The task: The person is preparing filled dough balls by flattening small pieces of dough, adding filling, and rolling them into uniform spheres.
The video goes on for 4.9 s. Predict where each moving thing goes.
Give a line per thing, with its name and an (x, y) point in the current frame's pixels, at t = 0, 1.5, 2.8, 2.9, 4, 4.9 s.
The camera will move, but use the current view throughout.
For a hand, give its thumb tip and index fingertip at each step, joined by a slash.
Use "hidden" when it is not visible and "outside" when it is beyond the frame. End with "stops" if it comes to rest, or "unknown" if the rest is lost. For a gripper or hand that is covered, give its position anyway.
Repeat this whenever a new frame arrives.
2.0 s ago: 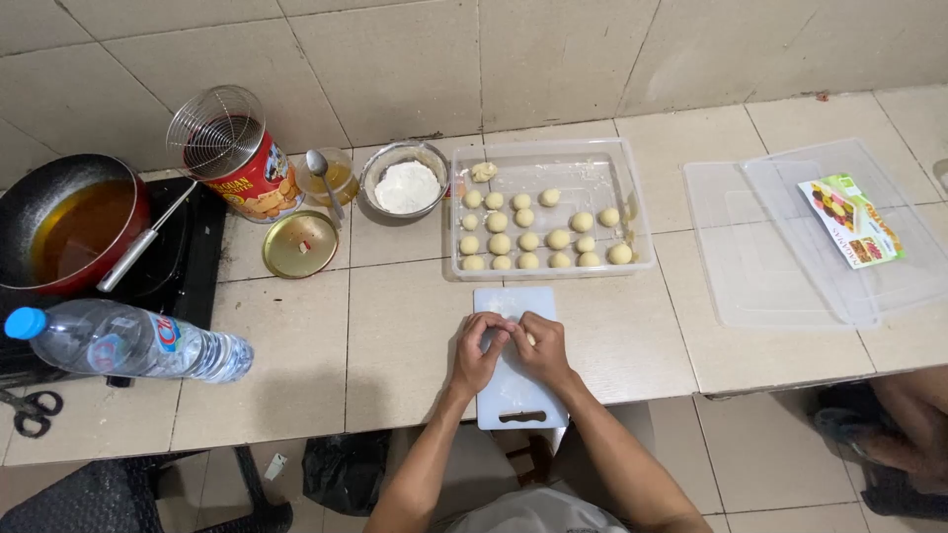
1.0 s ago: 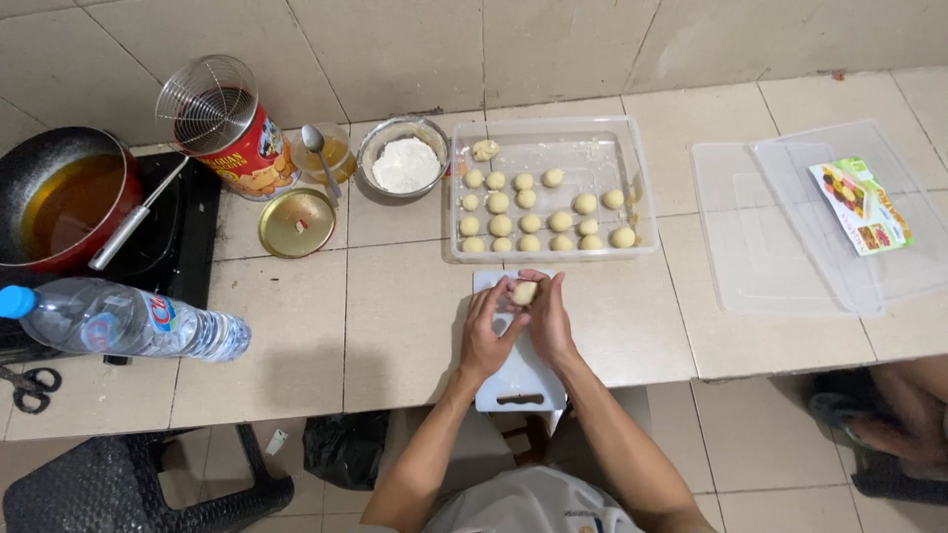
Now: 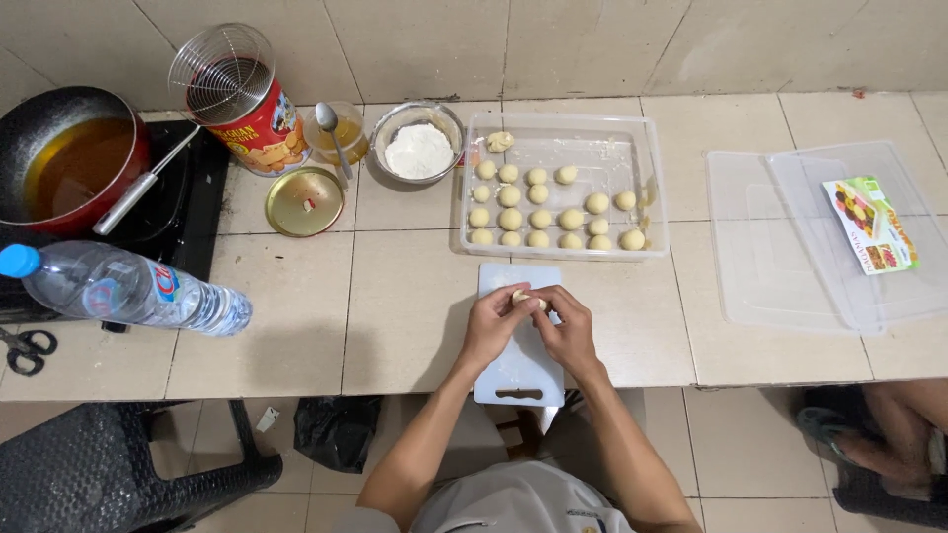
small pale dough ball: (527, 299) (532, 286) (526, 292) (528, 294) (532, 320) (525, 309)
left hand: (540, 302)/(530, 286) (547, 302)/(538, 284) (541, 297)/(532, 312) (539, 298)/(527, 317) (536, 321)/(545, 322) (538, 315)/(535, 319)
right hand: (528, 303)/(522, 296) (538, 290)/(540, 290) (522, 302)/(523, 288) (522, 316)/(528, 282) (533, 332)/(530, 317) (531, 321)/(527, 297)

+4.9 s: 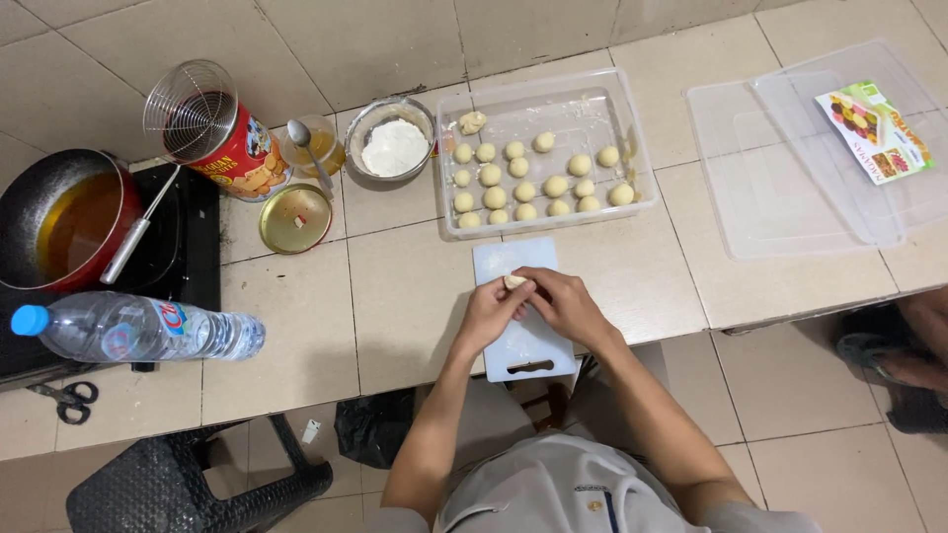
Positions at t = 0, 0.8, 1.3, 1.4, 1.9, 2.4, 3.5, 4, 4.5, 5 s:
small pale dough ball: (514, 281) (513, 267) (514, 269) (512, 269) (522, 267) (513, 269) (570, 251) (553, 271) (531, 296) hidden
left hand: (529, 285)/(529, 290) (513, 264)/(509, 248) (532, 275)/(510, 246) (524, 266)/(522, 261) (513, 261)/(513, 246) (511, 266)/(519, 263) (505, 276)/(510, 243) (499, 276)/(511, 243) (492, 277)/(504, 218) (468, 282)/(487, 209)
right hand: (521, 292)/(512, 269) (513, 282)/(513, 249) (519, 274)/(515, 258) (512, 277)/(511, 261) (522, 270)/(517, 256) (516, 275)/(511, 259) (558, 233)/(549, 240) (576, 233)/(558, 282) (523, 275)/(516, 230) (532, 319)/(511, 237)

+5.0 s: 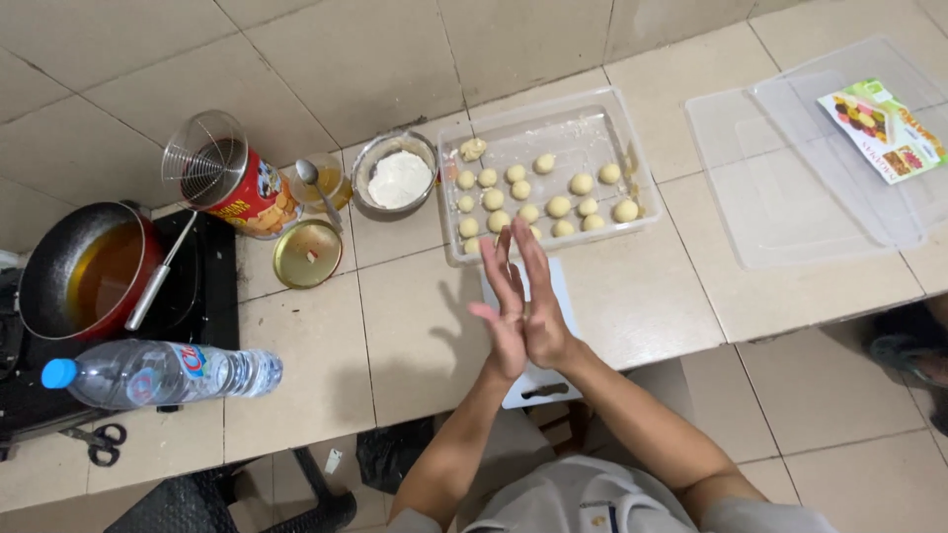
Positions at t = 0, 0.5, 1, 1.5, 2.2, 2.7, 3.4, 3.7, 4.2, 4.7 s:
small pale dough ball: hidden hidden hidden (540, 317) (548, 313) (564, 308) (528, 315) (536, 309) (537, 317) (556, 317)
left hand: (466, 311)/(483, 237) (428, 290)/(451, 225) (442, 285)/(453, 231) (478, 298)/(495, 226) (460, 326)/(482, 233) (499, 350)/(537, 242) (468, 304)/(483, 234) (462, 294)/(458, 227) (491, 295)/(471, 230) (507, 327)/(544, 226)
right hand: (530, 346)/(505, 265) (536, 380)/(503, 282) (550, 425)/(497, 304) (602, 326)/(590, 225) (614, 312)/(596, 205) (638, 289)/(641, 183) (580, 336)/(500, 238) (597, 318)/(539, 211) (609, 351)/(578, 250) (630, 323)/(610, 211)

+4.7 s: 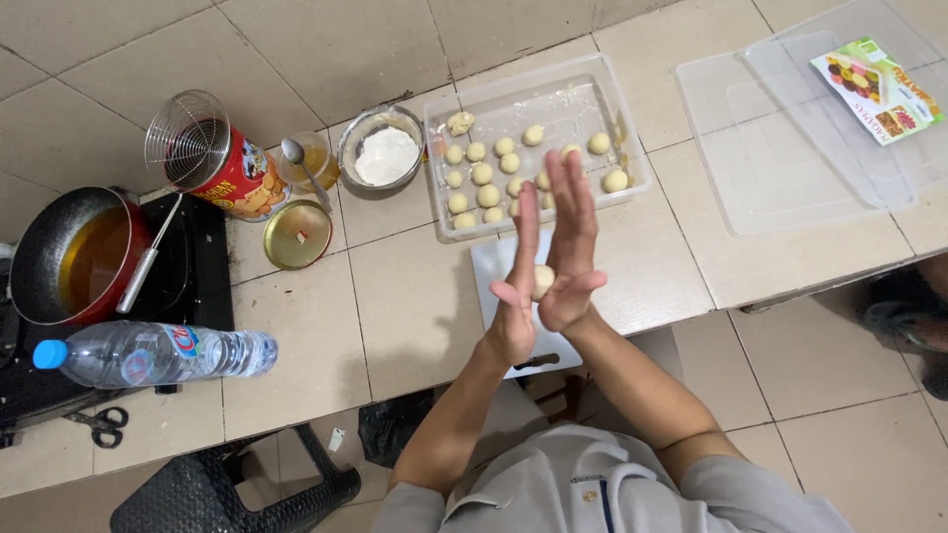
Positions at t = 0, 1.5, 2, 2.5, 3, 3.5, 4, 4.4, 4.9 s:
small pale dough ball: (541, 281) (518, 290) (540, 283) (515, 289) (490, 295) (538, 281) (502, 302) (507, 299) (528, 288)
left hand: (491, 292)/(529, 191) (453, 266)/(484, 168) (464, 319)/(524, 201) (447, 264)/(457, 180) (388, 260)/(424, 169) (443, 315)/(512, 193) (393, 310)/(408, 191) (437, 303)/(436, 189) (437, 305)/(475, 197)
right hand: (614, 284)/(593, 171) (572, 308)/(530, 204) (588, 255)/(596, 147) (583, 333)/(562, 227) (564, 360)/(532, 263) (606, 280)/(601, 157) (572, 344)/(552, 206) (635, 272)/(637, 148) (634, 279)/(607, 152)

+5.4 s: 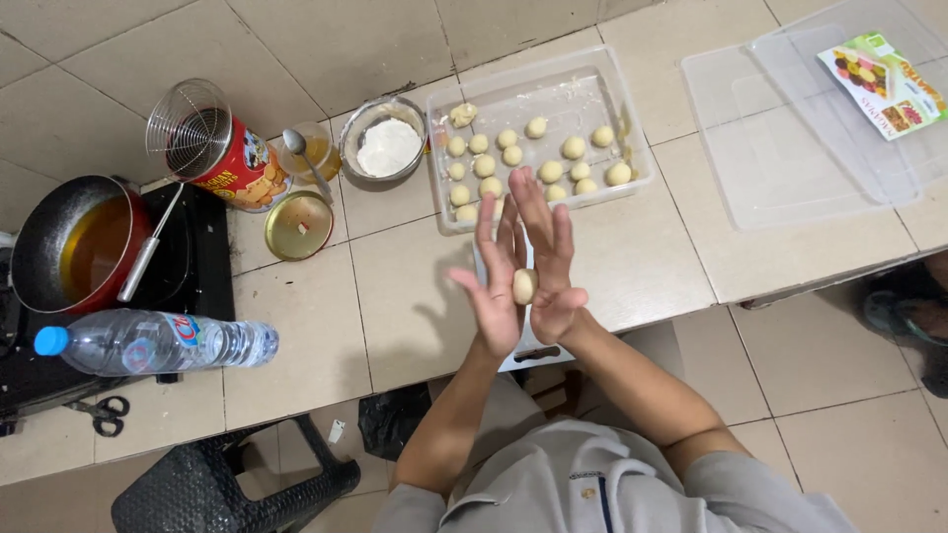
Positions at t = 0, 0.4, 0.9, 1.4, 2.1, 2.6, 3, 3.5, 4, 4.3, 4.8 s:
small pale dough ball: (523, 286) (530, 289) (546, 280) (508, 293) hidden hidden hidden hidden hidden hidden hidden
left hand: (445, 282)/(483, 190) (438, 296)/(500, 193) (546, 287)/(556, 234) (523, 296)/(467, 230) (468, 284)/(473, 272) stops
right hand: (592, 307)/(564, 201) (605, 317)/(587, 193) (672, 288)/(644, 160) (506, 324)/(478, 268) (558, 145)/(552, 132) (541, 162)/(543, 145) (511, 136)/(519, 118) (511, 151)/(512, 121) (506, 151)/(506, 112) (508, 155)/(513, 114) (507, 140)/(508, 113)

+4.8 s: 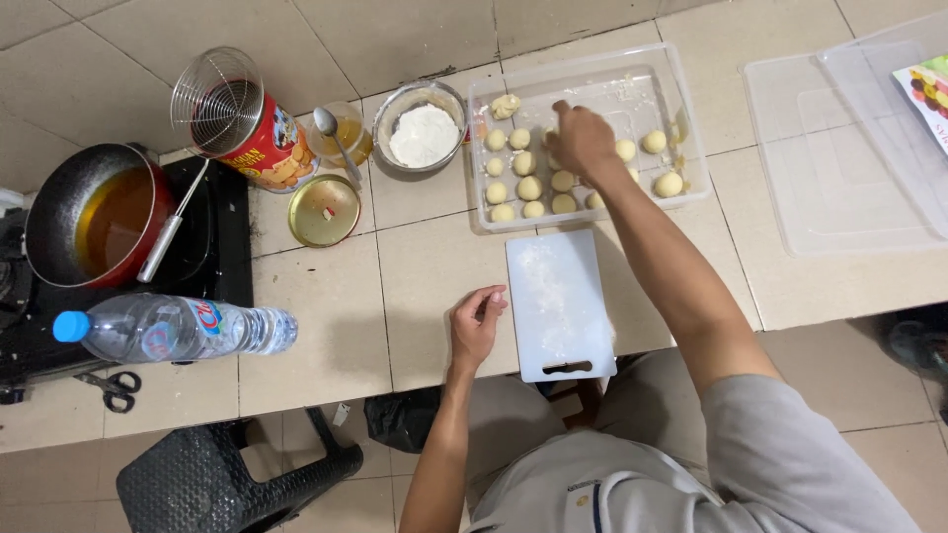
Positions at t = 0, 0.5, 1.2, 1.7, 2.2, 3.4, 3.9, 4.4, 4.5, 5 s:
small pale dough ball: hidden (590, 154) (582, 134) (545, 285) (545, 290) hidden hidden (590, 153) stops
left hand: (495, 293)/(504, 287) (500, 297)/(506, 289) (497, 298)/(505, 293) (556, 288)/(552, 272) (557, 295)/(554, 273) (552, 294)/(561, 288) stops
right hand: (552, 143)/(555, 115) (669, 185)/(673, 177) (586, 136)/(598, 118) (542, 299)/(539, 270) (547, 302)/(540, 282) (585, 156)/(588, 139) (554, 169)/(562, 146) (518, 202)/(537, 185) (519, 199)/(534, 185) (511, 179)/(528, 168)

